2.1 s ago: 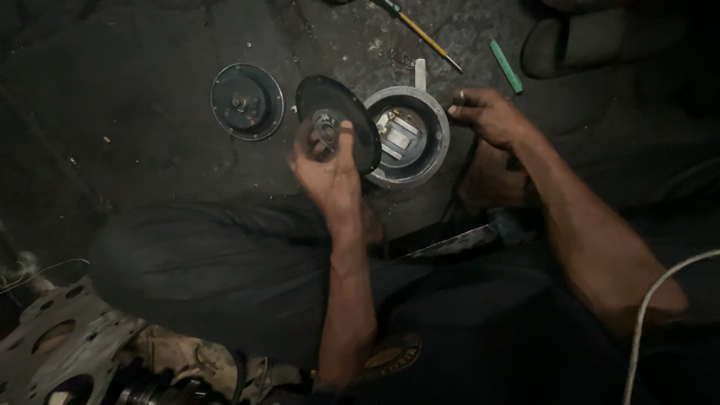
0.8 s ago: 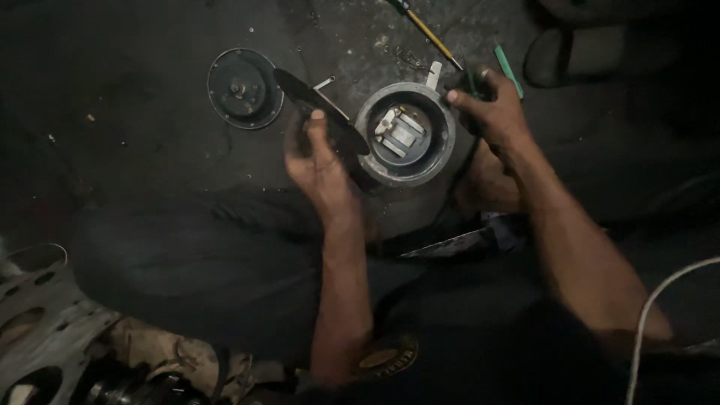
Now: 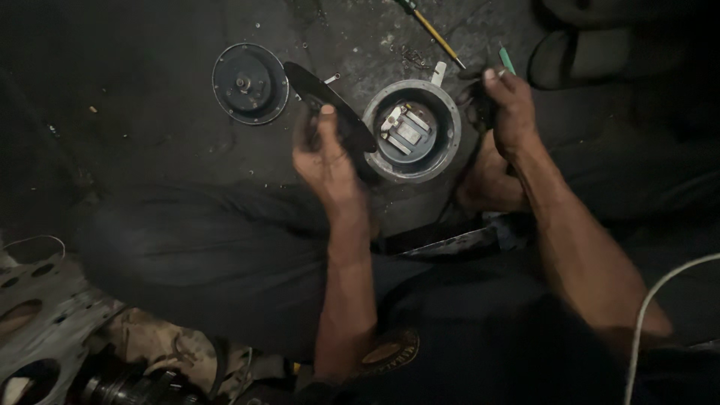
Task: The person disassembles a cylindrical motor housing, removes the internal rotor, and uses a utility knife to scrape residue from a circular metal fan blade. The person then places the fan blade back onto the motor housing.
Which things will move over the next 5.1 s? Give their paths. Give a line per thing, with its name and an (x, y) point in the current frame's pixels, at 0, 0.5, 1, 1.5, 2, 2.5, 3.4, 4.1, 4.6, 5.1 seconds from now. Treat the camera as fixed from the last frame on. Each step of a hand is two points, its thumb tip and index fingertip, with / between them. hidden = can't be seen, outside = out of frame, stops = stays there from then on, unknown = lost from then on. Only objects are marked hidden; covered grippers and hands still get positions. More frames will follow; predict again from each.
right hand: (482, 78)/(465, 83) (457, 115)/(451, 106) (458, 115)/(446, 99) (457, 112)/(446, 96) (457, 110)/(445, 96) (459, 110)/(450, 97) (459, 113)/(450, 102) (457, 111)/(447, 102) (460, 112)/(451, 99) (460, 109)/(452, 95)

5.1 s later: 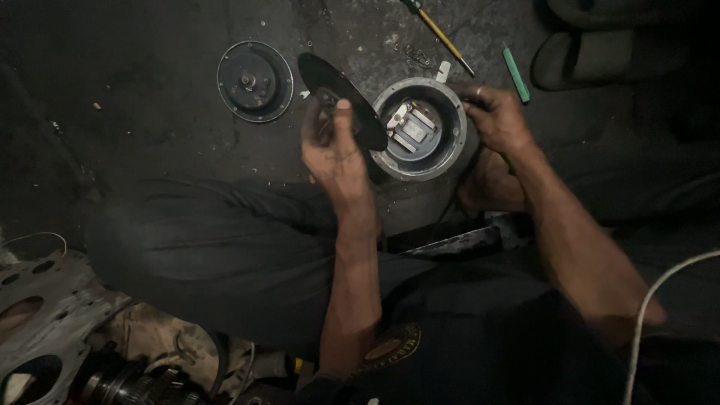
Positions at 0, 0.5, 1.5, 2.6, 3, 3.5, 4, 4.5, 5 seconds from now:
round gray metal diaphragm disc: (343, 102) (372, 105) (421, 132) (417, 134) stops
left hand: (343, 109)/(328, 94) (403, 121)/(343, 90) (449, 164)/(413, 112) (445, 162)/(412, 108) (441, 159)/(412, 105) (442, 161)/(412, 107) (441, 159)/(413, 107) (371, 133)/(355, 124) (368, 138)/(352, 125)

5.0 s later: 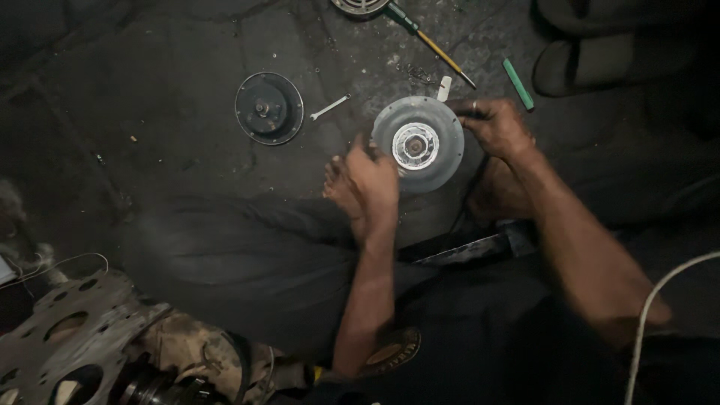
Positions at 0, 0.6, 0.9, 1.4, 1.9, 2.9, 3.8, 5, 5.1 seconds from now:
round gray metal diaphragm disc: (416, 145) (415, 145) (416, 147) (414, 148) (416, 146) (397, 155) (397, 155) hidden hidden
round metal grille cover: (361, 6) (361, 6) (361, 6) (361, 6) (361, 6) outside (371, 199) (375, 186) (410, 173)
small green screwdriver: hidden hidden hidden hidden (478, 105) outside (546, 199) (528, 287) (505, 290)
left hand: (371, 150)/(356, 138) (374, 142)/(365, 130) (373, 151)/(357, 142) (371, 144)/(364, 137) (373, 146)/(357, 145) (297, 144)/(280, 128) (261, 292)/(243, 196) (339, 196)/(304, 143) (359, 202)/(298, 150)
right hand: (459, 122)/(453, 108) (457, 123)/(451, 110) (457, 121)/(449, 107) (458, 126)/(450, 112) (478, 107)/(484, 102) outside (527, 242)/(541, 169) (494, 281)/(508, 251) (481, 264)/(497, 241)

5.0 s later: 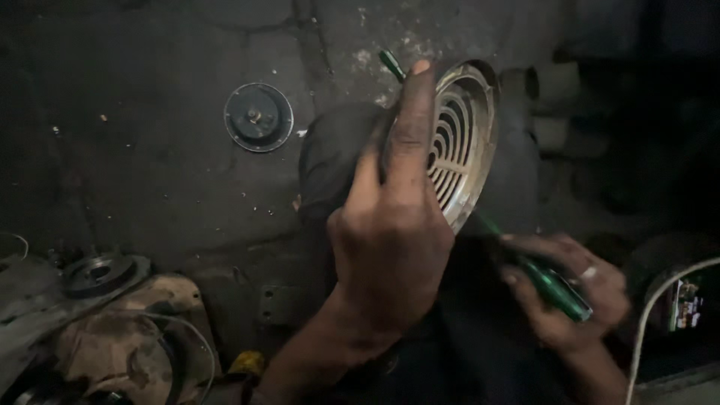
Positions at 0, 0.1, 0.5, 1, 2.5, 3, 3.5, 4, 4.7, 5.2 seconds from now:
round metal grille cover: (444, 152) (481, 129) hidden (645, 58) (676, 69) (669, 68) (696, 53) (676, 77) (660, 87) (659, 86)
small green screwdriver: (538, 272) (522, 269) (519, 261) (512, 271) (511, 270) (505, 227) (516, 200) (504, 218) (508, 229) (516, 225)
left hand: (413, 156)/(414, 95) (442, 155)/(436, 85) (494, 165)/(500, 110) (487, 167)/(506, 115) (511, 175)/(519, 127) (504, 171)/(519, 118) (529, 176)/(526, 122) (519, 177)/(516, 131) (510, 182)/(518, 135) (498, 181)/(516, 139)
right hand: (505, 269)/(523, 239) (497, 251)/(519, 227) (484, 262)/(540, 220) (481, 266)/(518, 228) (505, 244)/(510, 211) (502, 235)/(509, 207) (501, 230)/(516, 202) (500, 233)/(509, 211) (509, 232)/(510, 210) (502, 250)/(527, 219)

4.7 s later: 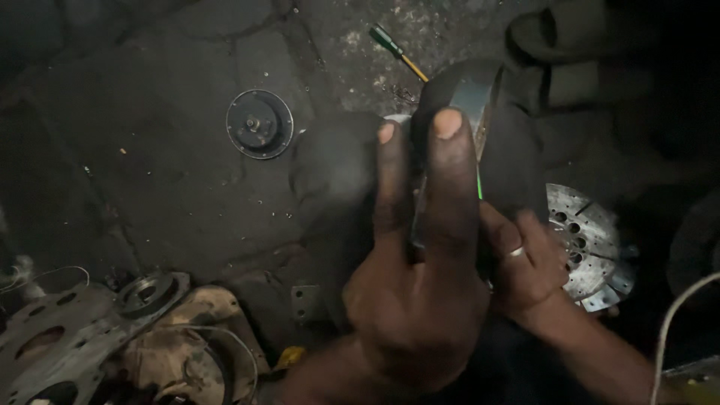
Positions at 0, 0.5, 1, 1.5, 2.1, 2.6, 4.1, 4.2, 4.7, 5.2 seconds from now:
round metal grille cover: (464, 152) (467, 142) (434, 213) (384, 215) (418, 141) (407, 116) (426, 92) stops
small green screwdriver: (483, 219) (491, 214) (491, 67) (413, 32) stops
mint green utility knife: hidden hidden hidden hidden (539, 95) hidden (535, 231) (536, 222) (532, 230) (527, 228)
left hand: (455, 185)/(443, 135) (440, 186)/(443, 139) (344, 231)/(328, 189) (321, 232)/(287, 196) (352, 111)/(377, 34) (352, 140)/(350, 79) (408, 151)/(377, 92) (418, 168)/(372, 98) (412, 154)/(375, 98) (447, 182)/(376, 100)
right hand: (496, 213)/(490, 191) (492, 233)/(511, 198) (469, 69)/(478, 55) (479, 80)/(490, 57) (549, 75)/(554, 60) (519, 220)/(510, 195) (472, 183)/(468, 167) (472, 180)/(466, 170) (470, 186)/(464, 171) (470, 188)/(469, 168)

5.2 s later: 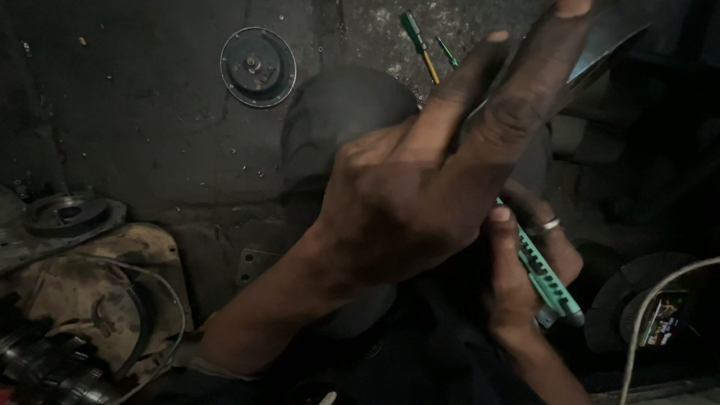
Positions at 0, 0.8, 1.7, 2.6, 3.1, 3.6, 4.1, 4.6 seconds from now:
mint green utility knife: (541, 266) (529, 291) (534, 286) (537, 278) (554, 281) (553, 267) (550, 266) (543, 268)
left hand: (524, 193)/(512, 83) (524, 189)/(515, 81) (523, 197)/(508, 79) (517, 207)/(508, 86) (522, 191)/(504, 83) (487, 140)/(508, 82) (495, 137)/(516, 83) (470, 137)/(505, 92)
right hand: (498, 212)/(499, 194) (491, 217)/(493, 195) (490, 222)/(491, 203) (490, 224)/(490, 206) (512, 217)/(512, 199) (513, 204)/(522, 189) (512, 207)/(521, 191) (512, 202)/(524, 184)

